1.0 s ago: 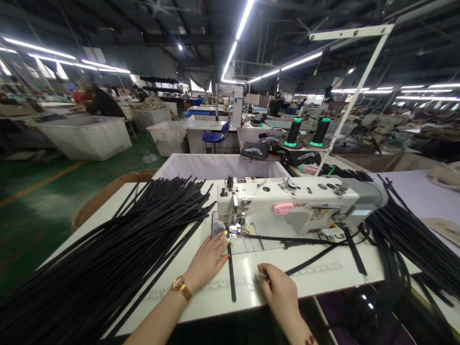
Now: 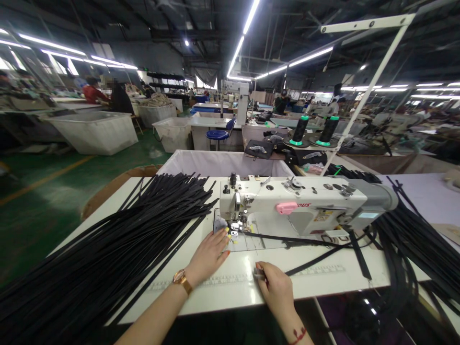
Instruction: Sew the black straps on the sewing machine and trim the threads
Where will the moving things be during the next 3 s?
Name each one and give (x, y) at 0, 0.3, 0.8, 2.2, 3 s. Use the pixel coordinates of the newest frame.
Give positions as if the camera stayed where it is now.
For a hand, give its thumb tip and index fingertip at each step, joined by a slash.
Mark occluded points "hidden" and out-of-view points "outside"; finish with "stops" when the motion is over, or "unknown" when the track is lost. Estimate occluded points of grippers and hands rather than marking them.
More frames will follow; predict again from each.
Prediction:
left hand: (227, 251)/(232, 237) (228, 251)/(232, 238) (228, 250)/(232, 237) (224, 223)/(225, 222) (218, 238)/(222, 235)

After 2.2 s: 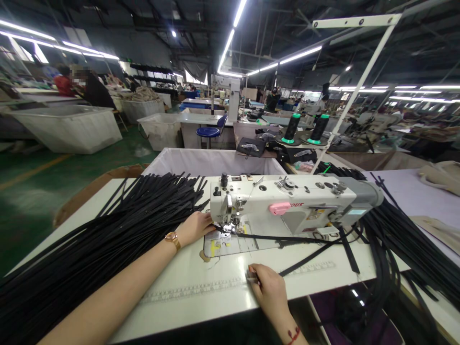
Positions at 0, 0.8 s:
left hand: (216, 226)/(216, 224) (210, 241)/(214, 238)

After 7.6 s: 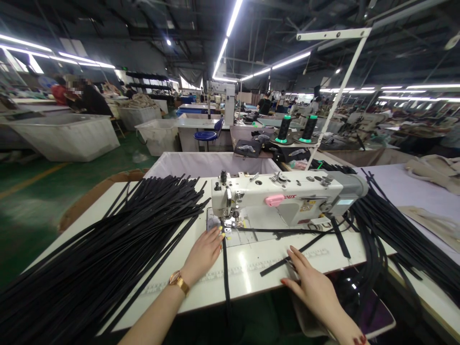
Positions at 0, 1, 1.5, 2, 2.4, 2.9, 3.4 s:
black strap: (301, 249) hidden hidden hidden (227, 265) stops

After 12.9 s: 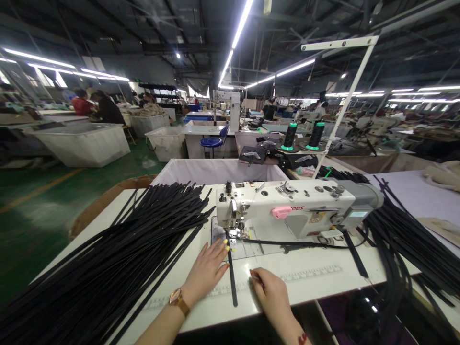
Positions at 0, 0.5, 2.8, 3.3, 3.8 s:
black strap: (232, 274) (230, 253) hidden (224, 231) (222, 236)

